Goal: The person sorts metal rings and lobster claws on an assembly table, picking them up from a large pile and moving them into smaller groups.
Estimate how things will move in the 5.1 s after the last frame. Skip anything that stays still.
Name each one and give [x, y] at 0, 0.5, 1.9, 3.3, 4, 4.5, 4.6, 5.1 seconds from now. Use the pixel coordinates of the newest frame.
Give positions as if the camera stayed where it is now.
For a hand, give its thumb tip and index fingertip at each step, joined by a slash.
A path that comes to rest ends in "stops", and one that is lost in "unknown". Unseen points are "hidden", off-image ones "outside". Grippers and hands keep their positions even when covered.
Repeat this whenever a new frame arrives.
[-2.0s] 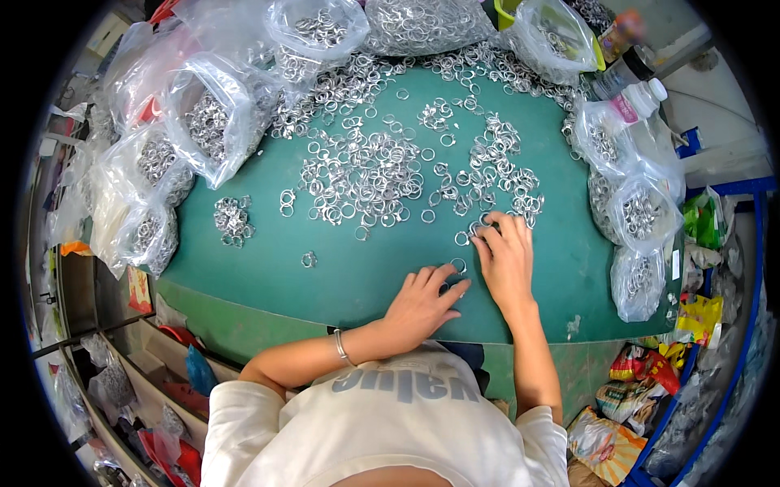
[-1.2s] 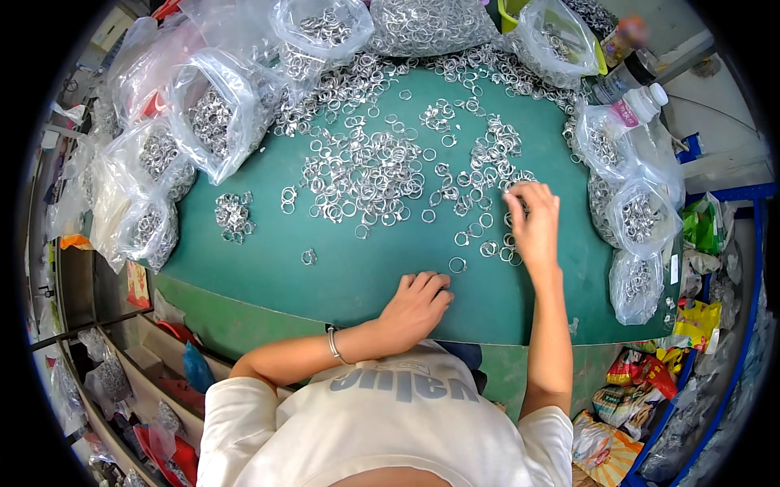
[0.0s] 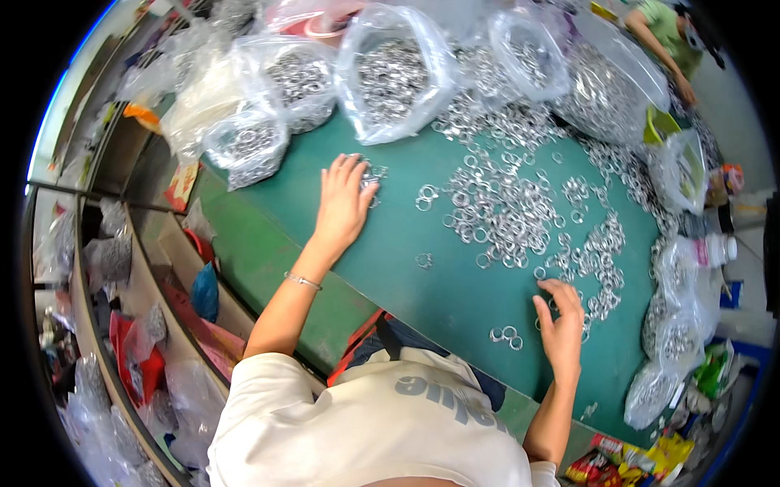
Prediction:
silver metal ring: hidden hidden hidden hidden [559, 315] [534, 327] stops
left hand: [369, 187]/[364, 166] [495, 257]/[519, 225] [465, 204]/[479, 184] [501, 341]/[522, 319] [570, 256]/[579, 245] [571, 224]/[583, 223] [573, 210]/[587, 212] [590, 214]/[597, 208]
right hand: [542, 299]/[547, 285] [519, 262]/[529, 229] [557, 255]/[563, 247] [571, 284]/[573, 281] [548, 323]/[560, 315] [602, 238]/[616, 231] [591, 239]/[600, 231] [598, 262]/[601, 253]

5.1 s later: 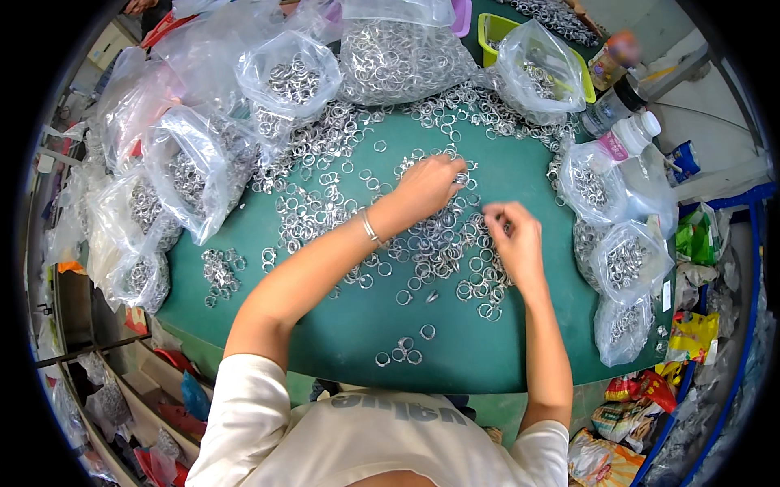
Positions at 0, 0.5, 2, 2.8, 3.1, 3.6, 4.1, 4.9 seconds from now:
left hand: [453, 180]/[459, 169] [427, 202]/[439, 185] [257, 272]/[260, 248] [419, 222]/[436, 212] [453, 285]/[464, 269] [430, 276]/[453, 257] [419, 332]/[439, 321] [439, 326]/[444, 319]
right hand: [482, 226]/[482, 215] [488, 200]/[484, 192] [492, 292]/[535, 255] [525, 260]/[524, 249] [503, 265]/[510, 252] [519, 268]/[524, 267] [510, 287]/[500, 287] [472, 321]/[459, 314]

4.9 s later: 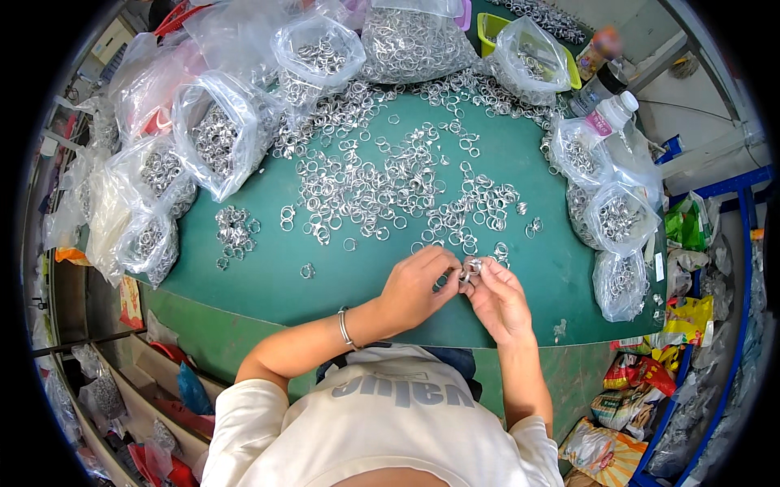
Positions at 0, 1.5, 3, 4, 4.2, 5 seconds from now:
left hand: [452, 274]/[457, 265] [428, 201]/[433, 200] [437, 322]/[451, 310] [433, 315]/[450, 294] [437, 322]/[450, 296] [477, 214]/[495, 187]
right hand: [483, 266]/[470, 261] [479, 271]/[471, 271] [502, 260]/[506, 251] [514, 271]/[521, 265] [532, 267]/[539, 260] [540, 230]/[542, 221]

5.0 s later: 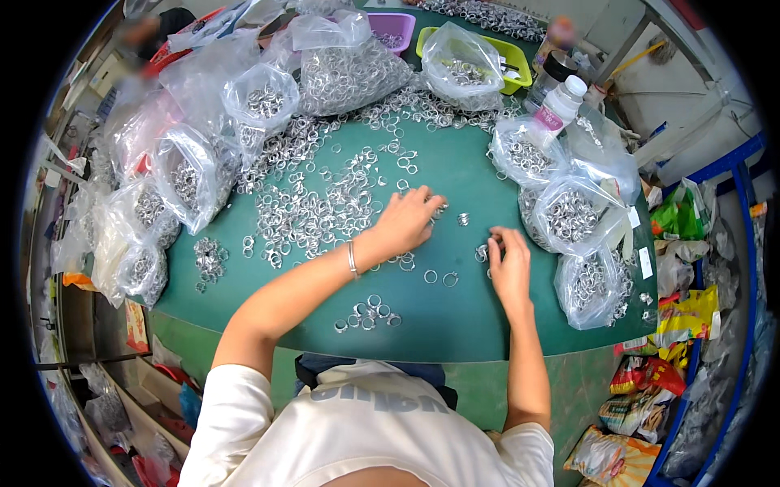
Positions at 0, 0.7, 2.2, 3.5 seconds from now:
left hand: [426, 230]/[441, 201] [378, 220]/[385, 212] [359, 230]/[363, 215] [370, 250]/[377, 231]
right hand: [491, 239]/[492, 230] [413, 231]/[416, 223] [396, 225]/[404, 225] [398, 248]/[395, 228]

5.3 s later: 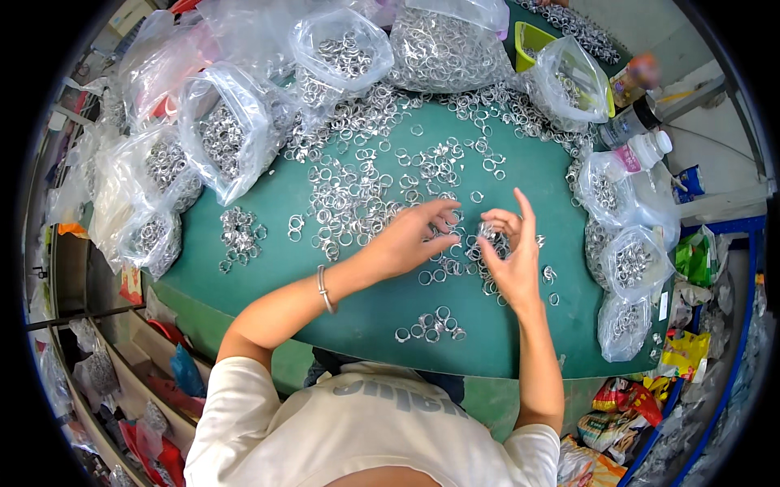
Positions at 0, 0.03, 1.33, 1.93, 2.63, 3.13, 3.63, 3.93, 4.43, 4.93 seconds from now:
silver ring with ornament: hidden hidden [448, 244] [451, 324] [417, 312] [399, 306] [300, 286] hidden hidden hidden
left hand: [449, 242]/[457, 210] [455, 246]/[462, 211] [447, 257]/[470, 242] [473, 339]/[485, 325] [395, 308]/[405, 288] [399, 308]/[412, 291] [309, 293]/[301, 275] [323, 295]/[322, 276] [391, 327]/[403, 297] [400, 345]/[420, 332]
right hand: [480, 238]/[516, 188] [476, 242]/[511, 190] [500, 256]/[497, 249] [487, 333]/[475, 330] [464, 327]/[473, 310] [465, 319]/[472, 324] [438, 304]/[444, 302] [436, 305]/[436, 301] [425, 314]/[405, 316] [425, 329]/[410, 337]

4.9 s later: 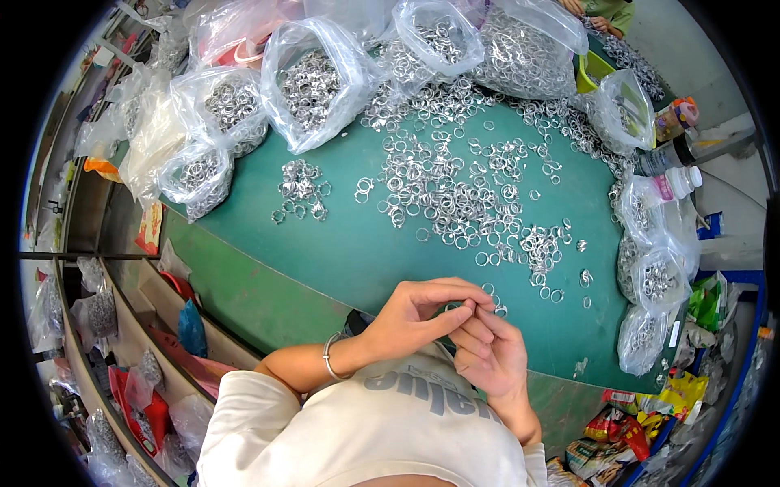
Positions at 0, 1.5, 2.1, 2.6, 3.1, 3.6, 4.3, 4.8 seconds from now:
left hand: [466, 310]/[487, 300] [401, 200]/[404, 181] [387, 199]/[396, 180] [404, 167]/[404, 159] [455, 277]/[463, 268] [506, 323]/[531, 307] [520, 357]/[540, 348] [516, 355]/[536, 349]
right hand: [484, 302]/[473, 305] [422, 221]/[427, 185] [466, 192]/[474, 169] [481, 191]/[482, 204] [493, 259]/[483, 257] [526, 314]/[518, 311] [532, 346]/[523, 346] [527, 345]/[520, 347]

